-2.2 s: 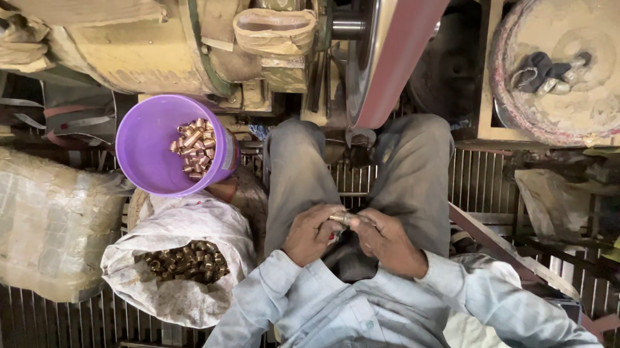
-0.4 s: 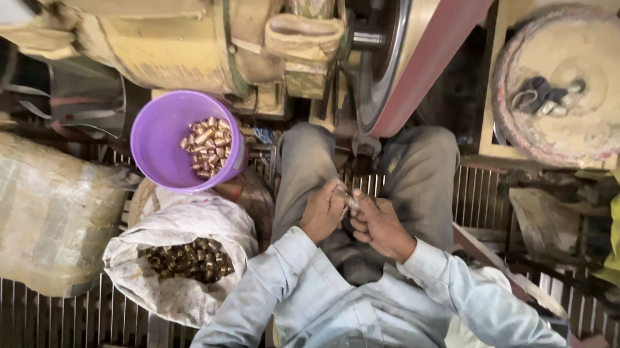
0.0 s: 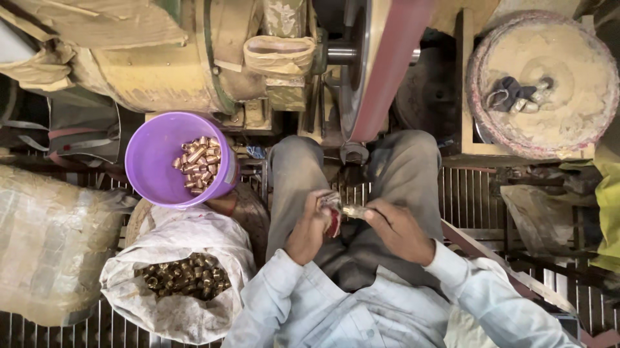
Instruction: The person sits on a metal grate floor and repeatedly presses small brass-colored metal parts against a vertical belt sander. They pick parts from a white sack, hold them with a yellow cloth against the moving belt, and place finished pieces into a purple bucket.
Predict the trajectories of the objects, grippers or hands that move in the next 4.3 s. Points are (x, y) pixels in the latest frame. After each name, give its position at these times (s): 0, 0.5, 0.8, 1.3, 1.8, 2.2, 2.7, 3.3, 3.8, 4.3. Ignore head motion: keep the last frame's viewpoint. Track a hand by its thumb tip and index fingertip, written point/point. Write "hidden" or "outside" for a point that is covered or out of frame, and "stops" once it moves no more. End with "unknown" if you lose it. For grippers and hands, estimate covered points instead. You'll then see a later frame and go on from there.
yellow and red cloth pad: (331, 215) (348, 198) (351, 167) (350, 151) (348, 153) (349, 152) (352, 160) (351, 151) stops
metal holder rod: (362, 213) (378, 197) (380, 162) (374, 144) (370, 146) (373, 144) (375, 159) (375, 145) (372, 145) (369, 145)
small brass part: (348, 211) (359, 195) (363, 161) (358, 143) (356, 145) (357, 145) (361, 156) (359, 144) stops
left hand: (325, 206)/(332, 194) (357, 203)/(357, 188) (360, 168)/(364, 162) (359, 149)/(363, 150) (357, 149)/(364, 151) (358, 150)/(363, 150) (362, 163)/(363, 154) (361, 150)/(365, 151) stops
right hand: (367, 213)/(367, 214) (377, 204)/(377, 190) (379, 168)/(378, 156) (376, 147)/(375, 139) (372, 146)/(371, 143) (375, 147)/(373, 141) (381, 150)/(381, 170) (377, 148)/(374, 141) (373, 143)/(372, 144) (372, 141)/(369, 151)

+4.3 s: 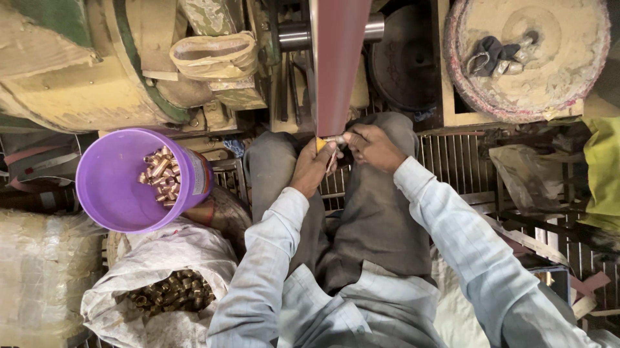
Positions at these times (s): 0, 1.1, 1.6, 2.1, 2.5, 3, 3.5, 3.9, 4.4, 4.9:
right hand: (346, 135)/(345, 146) (348, 142)/(346, 130) (347, 138)/(344, 133) (348, 129)/(351, 148) (349, 132)/(354, 149) (352, 144)/(348, 132) (349, 137)/(346, 131) (346, 133)/(349, 136) (346, 125)/(353, 146) (351, 132)/(356, 149)

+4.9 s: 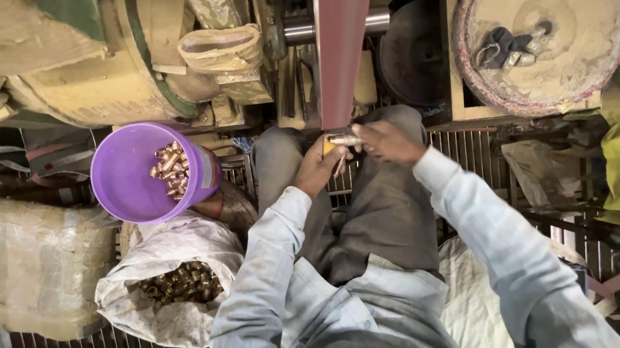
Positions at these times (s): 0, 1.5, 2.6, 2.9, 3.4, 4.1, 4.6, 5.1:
yellow and red cloth pad: (330, 148) (295, 212) (93, 219) (119, 291) (141, 296) (169, 302) (281, 297) (295, 273)
metal holder rod: (354, 140) (326, 218) (280, 251) (292, 245) (284, 253) (282, 239) (294, 251) (324, 264)
small brass part: (337, 139) (308, 210) hidden hidden hidden hidden hidden hidden
small brass part: hidden hidden hidden hidden hidden (179, 284) (286, 259) (312, 263)
left hand: (341, 147)/(345, 140) (313, 216)/(316, 199) (89, 214)/(88, 210) (104, 291)/(116, 280) (204, 274)/(204, 268) (180, 288)/(179, 281) (276, 267)/(288, 258) (312, 272)/(317, 265)
right hand: (355, 128)/(360, 145) (333, 210)/(337, 231) (281, 264)/(282, 247) (291, 255)/(290, 239) (287, 265)/(284, 247) (286, 249)/(284, 241) (287, 270)/(280, 253) (318, 281)/(307, 258)

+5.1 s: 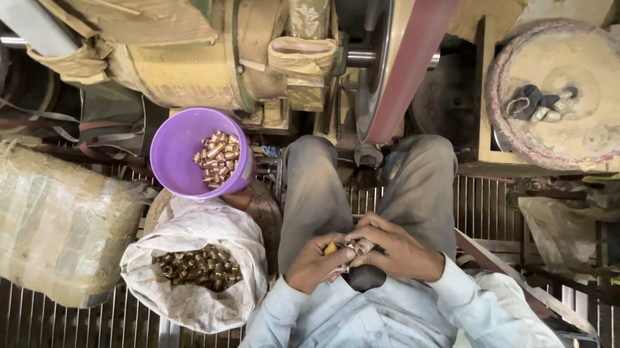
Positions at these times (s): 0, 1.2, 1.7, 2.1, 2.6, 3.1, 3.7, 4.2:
yellow and red cloth pad: (332, 253) (335, 244) (335, 239) (338, 224) (355, 211) (351, 212) (355, 219) (367, 204)
metal holder rod: (365, 246) (361, 229) (362, 229) (368, 227) (364, 221) (360, 218) (388, 220) (392, 202)
small brass part: (352, 245) (347, 227) (347, 224) (353, 224) (358, 216) (364, 217) (372, 218) (375, 201)
left hand: (350, 253)/(354, 250) (347, 232)/(352, 222) (347, 228)/(353, 220) (330, 208)/(345, 203) (353, 208)/(357, 215) (350, 206)/(351, 207) (350, 220)/(356, 199) (374, 211)/(376, 195)
right hand: (357, 262)/(349, 239) (373, 239)/(368, 221) (361, 241)/(363, 221) (369, 241)/(374, 219) (362, 234)/(373, 220) (362, 213)/(362, 229) (389, 230)/(390, 212) (393, 211)/(390, 195)

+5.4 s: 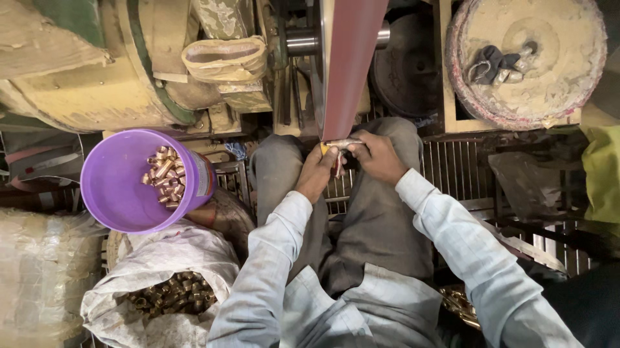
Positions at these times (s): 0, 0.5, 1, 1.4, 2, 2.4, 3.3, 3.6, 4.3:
yellow and red cloth pad: (326, 152) (326, 150) (328, 151) (329, 168) (327, 148) stops
metal holder rod: (350, 143) (349, 142) (346, 144) (352, 164) (346, 142) stops
small brass part: (333, 144) (333, 142) (333, 143) (338, 163) (333, 141) stops
left hand: (334, 147)/(342, 147) (335, 148)/(343, 145) (337, 150)/(343, 146) (340, 172)/(340, 158) (337, 146)/(344, 144) stops
right hand: (351, 145)/(349, 141) (353, 143)/(352, 134) (354, 141)/(354, 153) (358, 156)/(356, 172) (352, 139)/(350, 138) (349, 136)/(354, 140) (354, 142)/(351, 138) (354, 145)/(352, 132) (351, 138)/(348, 138)

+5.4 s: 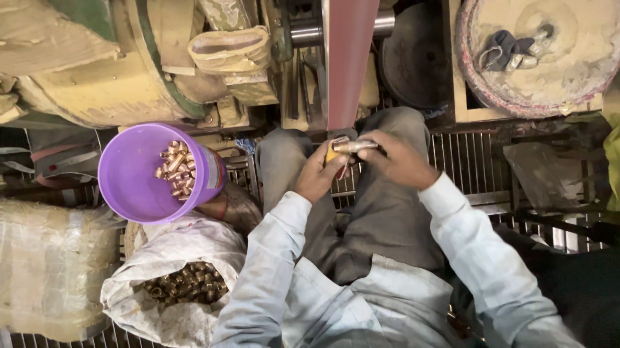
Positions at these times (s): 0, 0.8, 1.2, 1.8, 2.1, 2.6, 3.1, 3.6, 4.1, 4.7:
yellow and red cloth pad: (333, 155) (330, 142) (330, 142) (329, 142) (332, 142) (327, 156) (331, 142) (328, 140) (330, 139) (297, 208)
metal holder rod: (361, 146) (350, 133) (348, 133) (350, 134) (353, 134) (355, 149) (350, 133) (348, 132) (349, 134) (335, 215)
small brass part: (342, 147) (336, 134) (335, 134) (336, 135) (338, 135) (336, 152) (336, 134) (334, 133) (335, 133) (315, 213)
left hand: (343, 155)/(347, 141) (340, 141)/(347, 137) (340, 140)/(346, 137) (340, 139)/(347, 137) (341, 141)/(348, 139) (339, 161)/(339, 143) (342, 140)/(348, 135) (339, 139)/(345, 136) (341, 138)/(346, 137) (308, 221)/(314, 193)
right hand: (363, 150)/(361, 140) (355, 135)/(353, 127) (354, 130)/(354, 127) (354, 125)/(359, 143) (358, 138)/(353, 136) (360, 157)/(357, 144) (361, 137)/(355, 125) (357, 135)/(352, 126) (354, 129)/(353, 140) (336, 225)/(338, 202)

